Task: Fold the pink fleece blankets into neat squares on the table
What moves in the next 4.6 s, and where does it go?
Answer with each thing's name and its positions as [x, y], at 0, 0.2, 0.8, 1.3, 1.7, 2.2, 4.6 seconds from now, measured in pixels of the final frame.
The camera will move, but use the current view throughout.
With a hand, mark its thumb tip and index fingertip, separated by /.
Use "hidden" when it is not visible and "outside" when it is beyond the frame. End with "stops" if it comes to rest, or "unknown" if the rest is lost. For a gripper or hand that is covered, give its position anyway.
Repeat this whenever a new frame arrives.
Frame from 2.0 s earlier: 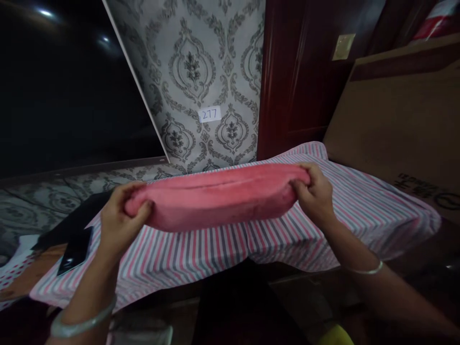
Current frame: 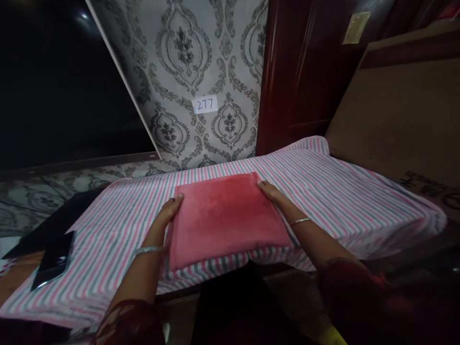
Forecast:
pink fleece blanket: [224, 218] [225, 217] [222, 213] [224, 216] [222, 215] [221, 217] [214, 180]
left hand: [184, 194]/[179, 202] [183, 209]/[176, 207] [178, 216]/[179, 214] [178, 234]/[169, 230] [168, 243]/[169, 247] [163, 230]/[163, 225] [155, 194]/[149, 183]
right hand: [256, 182]/[256, 184] [256, 193]/[259, 187] [260, 200]/[263, 190] [267, 209]/[270, 200] [271, 215]/[271, 209] [268, 202]/[270, 189] [274, 176]/[268, 171]

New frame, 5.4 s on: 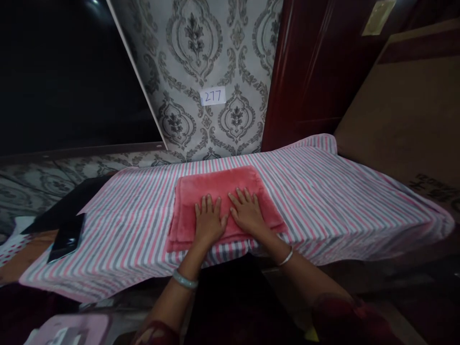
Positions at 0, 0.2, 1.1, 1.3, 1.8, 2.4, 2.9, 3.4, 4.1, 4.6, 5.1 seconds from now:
pink fleece blanket: [223, 203] [223, 203] [223, 203] [223, 203] [223, 203] [223, 203] [220, 206] [224, 209] [213, 233] [214, 232] [218, 235]
left hand: [226, 212]/[218, 197] [226, 215]/[218, 199] [210, 218]/[201, 203] [208, 218]/[201, 205] [198, 186]/[191, 179] [198, 190]/[191, 182] [178, 206]/[169, 201] [183, 227]/[177, 232] [148, 241]/[142, 240] [186, 262]/[182, 259] [193, 253]/[189, 251]
right hand: [231, 207]/[228, 193] [231, 208]/[229, 195] [244, 211]/[243, 197] [246, 211]/[243, 198] [233, 178]/[235, 170] [235, 183]/[236, 175] [261, 197]/[264, 185] [260, 202]/[261, 204] [261, 244]/[256, 237] [255, 192]/[252, 191] [214, 187]/[219, 191]

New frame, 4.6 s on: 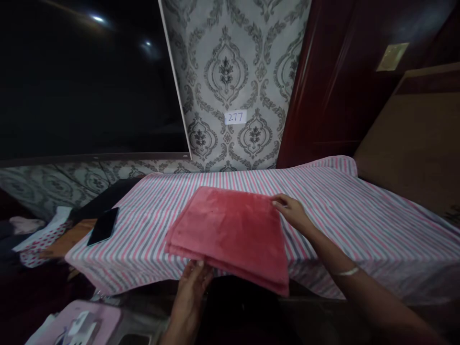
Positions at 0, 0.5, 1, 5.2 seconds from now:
left hand: [204, 260]/[199, 257] [211, 252]/[205, 252] [195, 224]/[191, 212] unknown
right hand: [271, 202]/[269, 202] [231, 195]/[235, 200] [243, 186]/[246, 193] unknown

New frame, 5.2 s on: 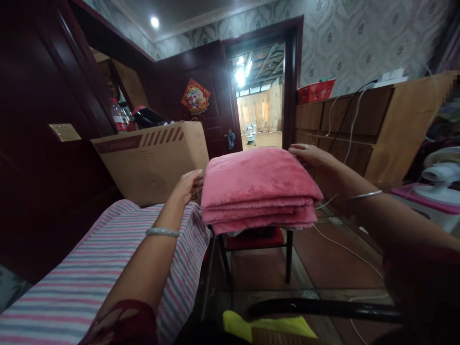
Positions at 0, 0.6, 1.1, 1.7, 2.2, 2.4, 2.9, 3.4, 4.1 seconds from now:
pink fleece blanket: [257, 177] [242, 187] hidden hidden hidden hidden hidden hidden hidden
left hand: [205, 172]/[203, 174] [157, 280]/[162, 273] unknown
right hand: [287, 152]/[285, 149] [199, 333]/[187, 344] outside outside outside outside outside outside unknown

